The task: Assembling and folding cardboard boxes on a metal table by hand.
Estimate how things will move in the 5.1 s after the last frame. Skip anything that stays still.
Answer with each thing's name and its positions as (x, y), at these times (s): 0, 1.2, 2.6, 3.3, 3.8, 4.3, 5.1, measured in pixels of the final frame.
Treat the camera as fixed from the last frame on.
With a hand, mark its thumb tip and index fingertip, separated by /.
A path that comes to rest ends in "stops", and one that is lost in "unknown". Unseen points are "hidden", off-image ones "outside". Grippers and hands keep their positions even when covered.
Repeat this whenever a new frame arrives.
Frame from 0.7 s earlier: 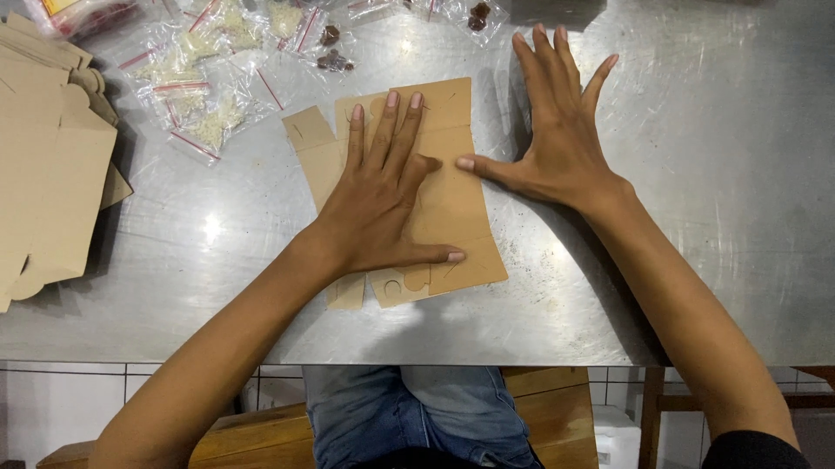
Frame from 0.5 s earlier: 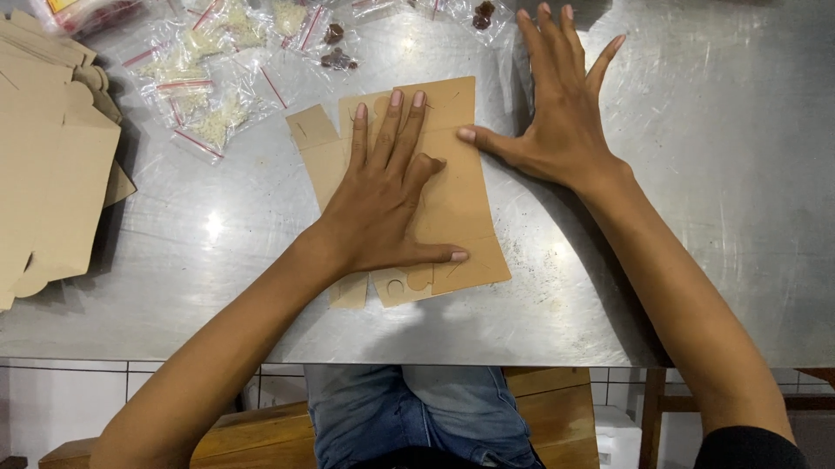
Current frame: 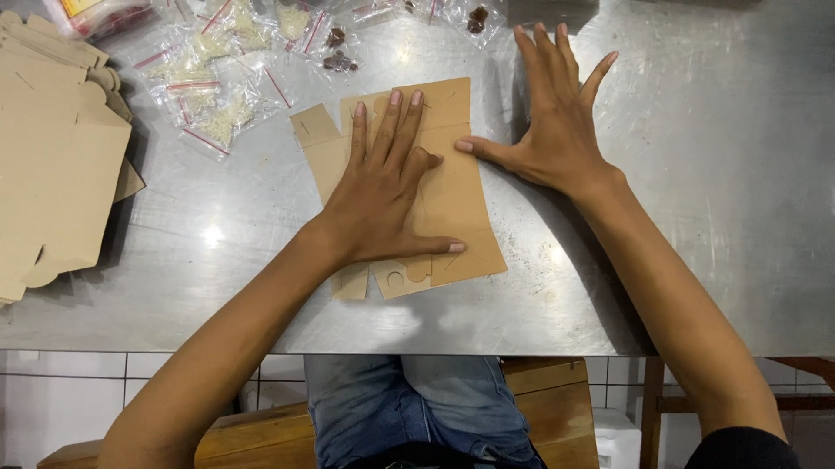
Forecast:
right hand: (458, 148)/(521, 30) (474, 224)/(520, 113) (467, 188)/(507, 79) (480, 230)/(519, 119) (464, 168)/(504, 70) (456, 125)/(499, 38) (473, 206)/(502, 114)

